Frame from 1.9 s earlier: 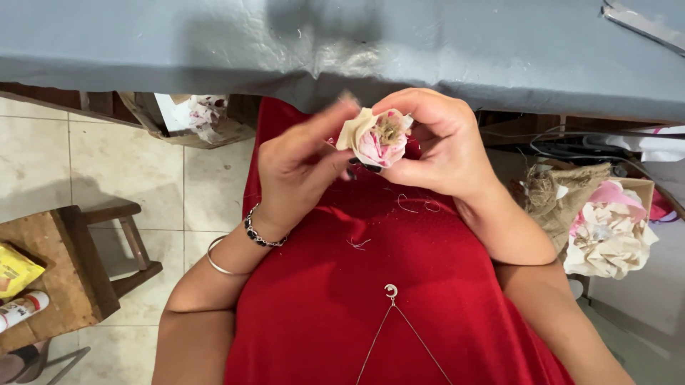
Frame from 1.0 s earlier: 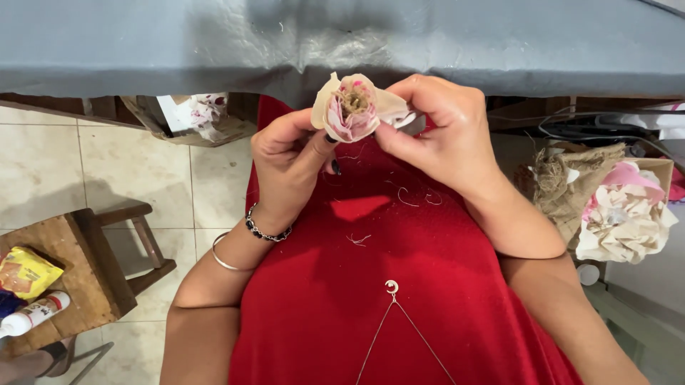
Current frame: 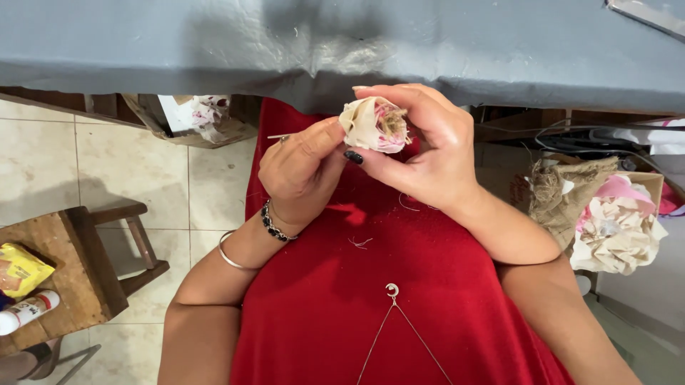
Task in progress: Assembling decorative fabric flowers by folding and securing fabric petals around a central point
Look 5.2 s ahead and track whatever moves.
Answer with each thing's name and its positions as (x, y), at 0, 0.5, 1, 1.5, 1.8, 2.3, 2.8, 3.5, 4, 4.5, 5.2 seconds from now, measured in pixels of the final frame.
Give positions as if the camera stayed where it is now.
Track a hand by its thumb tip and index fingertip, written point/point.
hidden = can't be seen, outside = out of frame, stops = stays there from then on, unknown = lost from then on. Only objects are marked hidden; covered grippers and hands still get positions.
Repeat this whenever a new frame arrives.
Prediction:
cream and pink fabric flower on a wooden stick: (375, 124) (381, 136) (384, 136) (368, 126) (352, 124) (358, 126) (366, 128) (375, 122) (392, 124) (389, 140) (359, 116)
left hand: (338, 137)/(342, 128) (343, 141)/(333, 107) (360, 157)/(366, 150) (351, 148)/(354, 139) (341, 144)/(341, 146) (349, 143)/(347, 137) (352, 135)/(350, 136) (349, 131)/(351, 122) (353, 146)/(342, 107) (363, 159)/(364, 131) (351, 138)/(350, 143)
right hand: (354, 147)/(365, 96) (386, 154)/(371, 110) (388, 150)/(367, 126) (386, 162)/(380, 73) (396, 139)/(400, 123) (394, 110)/(393, 108) (376, 124)/(379, 116) (356, 139)/(376, 94) (386, 145)/(377, 98) (381, 156)/(372, 120) (395, 138)/(391, 107)

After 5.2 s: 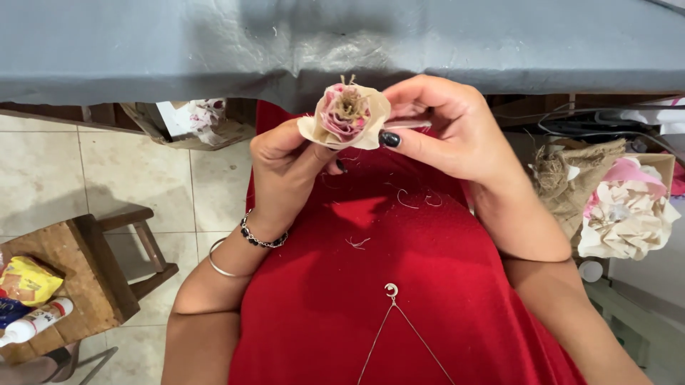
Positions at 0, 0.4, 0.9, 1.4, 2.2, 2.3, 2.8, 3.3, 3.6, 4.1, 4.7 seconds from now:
cream and pink fabric flower on a wooden stick: (346, 114) (348, 112) (343, 104) (351, 102) (357, 114) (358, 110) (364, 113) (369, 114) (375, 118) (373, 143) (375, 132)
left hand: (339, 138)/(339, 143) (338, 136)/(339, 132) (333, 131)/(333, 125) (337, 130)/(336, 122) (338, 137)/(339, 119) (338, 138)/(341, 120) (348, 137)/(347, 120) (353, 141)/(354, 123) (351, 143)/(357, 128) (337, 142)/(347, 129) (341, 148)/(333, 128)
right hand: (383, 136)/(378, 104) (377, 119)/(375, 106) (397, 124)/(375, 100) (407, 144)/(388, 142) (369, 151)/(375, 144) (373, 147)/(381, 141) (359, 140)/(408, 133) (362, 127)/(416, 80) (376, 147)/(407, 71) (372, 156)/(400, 101) (378, 149)/(404, 101)

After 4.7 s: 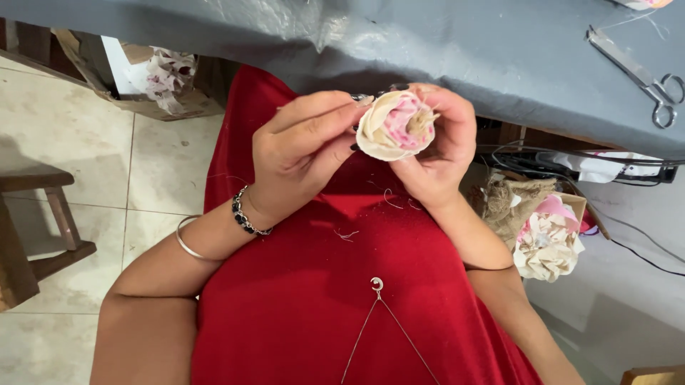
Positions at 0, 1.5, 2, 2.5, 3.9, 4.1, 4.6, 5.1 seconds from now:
cream and pink fabric flower on a wooden stick: (395, 125) (391, 140) (381, 135) (377, 144) (360, 110) (382, 142) (372, 153) (375, 152)
left hand: (358, 134)/(359, 111) (364, 149)/(370, 107) (360, 141)/(377, 125) (362, 143)/(379, 127) (353, 145)/(359, 164) (362, 156)/(374, 151) (358, 166)/(367, 161) (354, 164)/(363, 145)
right hand: (391, 143)/(428, 100) (389, 156)/(433, 108) (391, 136)/(440, 114) (398, 129)/(423, 117) (387, 148)/(395, 134) (377, 197)/(406, 134) (372, 193)/(374, 142) (387, 209)/(440, 128)

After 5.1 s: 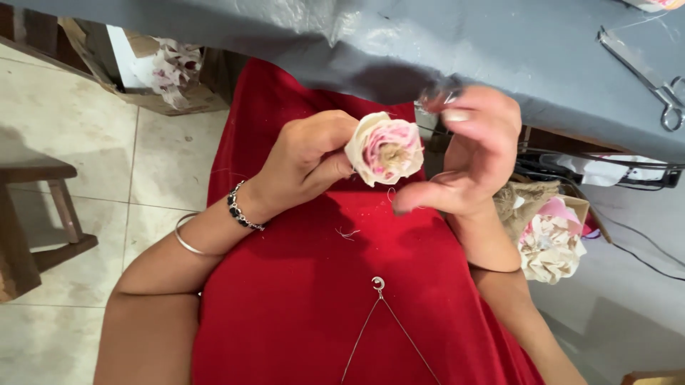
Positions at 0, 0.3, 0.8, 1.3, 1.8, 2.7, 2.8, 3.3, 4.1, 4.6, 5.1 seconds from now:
cream and pink fabric flower on a wooden stick: (384, 149) (375, 152) (348, 107) (359, 105) (366, 110) (388, 148) (391, 146) (394, 141) (396, 145) (422, 82) (402, 32)
left hand: (364, 160)/(372, 142) (362, 157)/(367, 141) (342, 134)/(349, 139) (356, 135)/(355, 155) (359, 137)/(355, 160) (354, 142)/(359, 113) (357, 140)/(363, 110) (361, 160)/(356, 130) (365, 145)/(367, 136) (401, 120)/(403, 112) (375, 59)/(388, 55)
right hand: (396, 206)/(453, 125) (371, 164)/(391, 131) (391, 149)/(405, 107) (373, 131)/(383, 131) (378, 133)/(389, 133) (359, 158)/(392, 117) (372, 154)/(392, 117) (382, 163)/(403, 119) (397, 183)/(400, 115) (411, 130)/(435, 114) (410, 64)/(418, 66)

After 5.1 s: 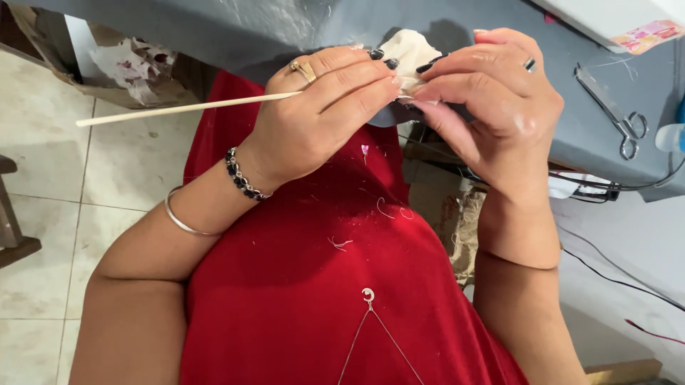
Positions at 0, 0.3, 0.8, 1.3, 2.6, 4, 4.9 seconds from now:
cream and pink fabric flower on a wooden stick: (410, 61) (404, 60) (406, 58) (416, 68) (379, 97) (385, 130) (378, 58)
left hand: (382, 84)/(395, 82) (380, 80)/(391, 83) (388, 83)/(401, 80) (382, 79)/(400, 81) (346, 126)/(343, 80) (349, 146)/(346, 111) (339, 87)/(341, 61)
right hand: (416, 93)/(423, 94) (416, 81)/(424, 88) (423, 63)/(455, 29) (485, 69)/(562, 13) (397, 179)/(517, 53) (392, 165)/(453, 120) (399, 98)/(406, 106)

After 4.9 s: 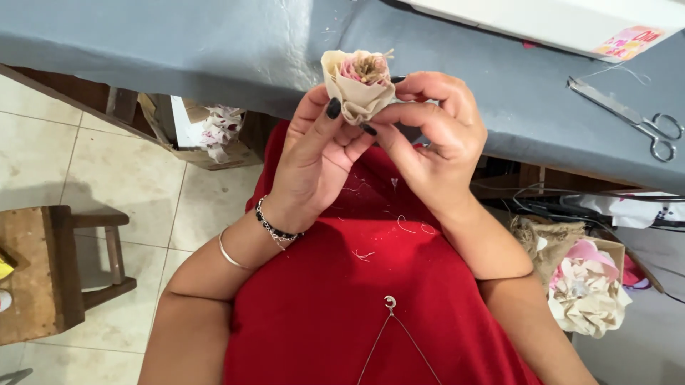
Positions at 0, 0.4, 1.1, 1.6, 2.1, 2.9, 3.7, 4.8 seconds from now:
cream and pink fabric flower on a wooden stick: (359, 84) (374, 93) (402, 78) (399, 92) (402, 77) (408, 87) stops
left hand: (334, 108)/(337, 92) (346, 114)/(349, 95) (370, 104)/(374, 65) (373, 101)/(376, 82) (374, 67)/(370, 63) (383, 82)/(389, 82) stops
right hand: (377, 109)/(381, 113) (380, 120)/(398, 62) (401, 95)/(416, 72) (398, 96)/(402, 73) (400, 92)/(409, 64) (402, 116)/(406, 80) (398, 97)/(405, 89) (406, 87)/(408, 81)

